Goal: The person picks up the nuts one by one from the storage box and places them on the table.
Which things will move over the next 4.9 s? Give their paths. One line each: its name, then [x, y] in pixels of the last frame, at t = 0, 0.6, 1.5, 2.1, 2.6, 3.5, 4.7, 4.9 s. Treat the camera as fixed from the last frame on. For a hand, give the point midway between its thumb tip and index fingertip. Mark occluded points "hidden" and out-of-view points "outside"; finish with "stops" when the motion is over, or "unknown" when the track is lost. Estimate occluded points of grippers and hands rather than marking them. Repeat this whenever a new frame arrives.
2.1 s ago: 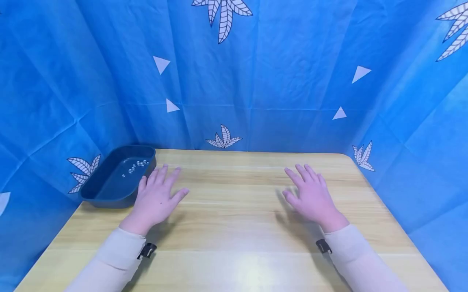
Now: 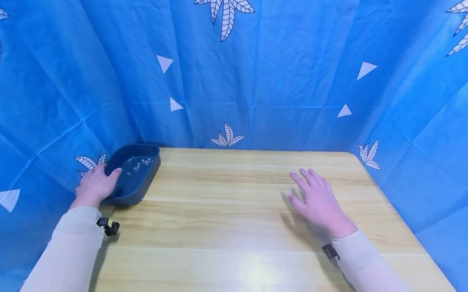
dark blue plastic storage box: [131, 174] [133, 175] [139, 177] [145, 180] [155, 184] [182, 191] [217, 201] [224, 203]
left hand: [105, 166] [103, 172] [106, 173] [116, 179] [130, 178] [158, 183] [193, 191] [199, 192]

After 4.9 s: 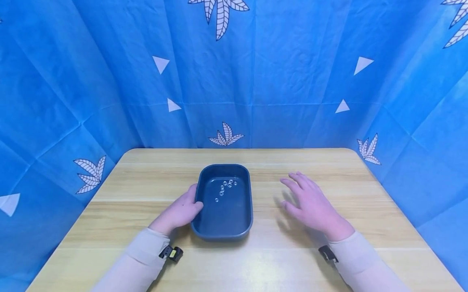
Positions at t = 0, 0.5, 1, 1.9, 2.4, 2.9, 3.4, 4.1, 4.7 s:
dark blue plastic storage box: [223, 202] [233, 204] [243, 206] stops
left hand: [198, 192] [208, 193] [216, 195] unknown
right hand: [280, 191] [277, 193] [274, 192] [260, 193] [250, 191] [242, 191] [232, 187] [222, 197] [232, 206]

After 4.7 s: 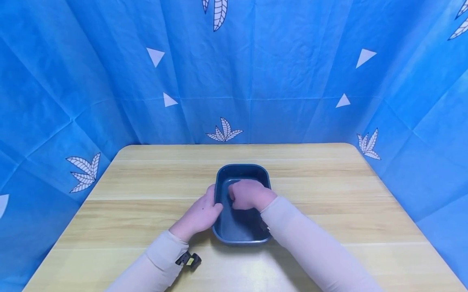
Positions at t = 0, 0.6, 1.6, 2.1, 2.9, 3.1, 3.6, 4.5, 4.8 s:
right hand: [232, 204] [233, 202] [233, 198] [238, 191] [248, 177] [255, 171] [267, 166] [279, 166] [280, 167]

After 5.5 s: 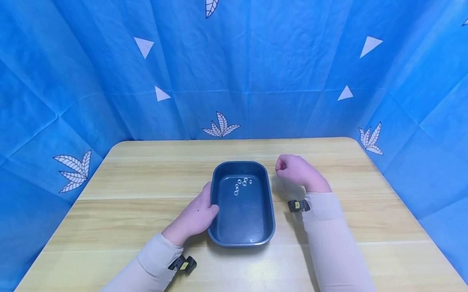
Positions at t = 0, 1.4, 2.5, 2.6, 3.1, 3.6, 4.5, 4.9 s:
right hand: [277, 172] [272, 180] [272, 180] [272, 179] [271, 174] [271, 169] [258, 170] [244, 173]

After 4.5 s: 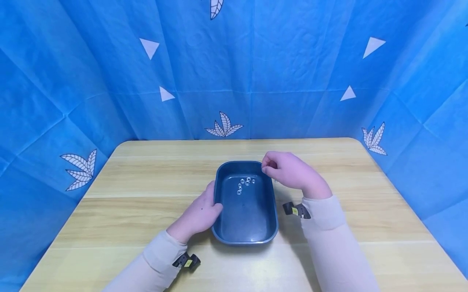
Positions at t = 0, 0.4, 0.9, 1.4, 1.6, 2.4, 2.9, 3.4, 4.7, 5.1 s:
right hand: [261, 170] [248, 172] [236, 175] [236, 179] [239, 179] [237, 186] [241, 187] [241, 187] [238, 184] [237, 180]

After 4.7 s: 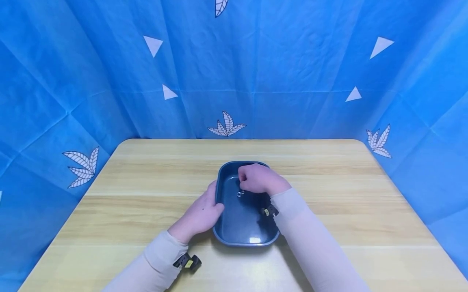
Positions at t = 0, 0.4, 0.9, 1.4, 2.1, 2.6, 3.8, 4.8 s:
right hand: [240, 184] [239, 181] [237, 180] [244, 175] [252, 170] [261, 165] [279, 163] [280, 167]

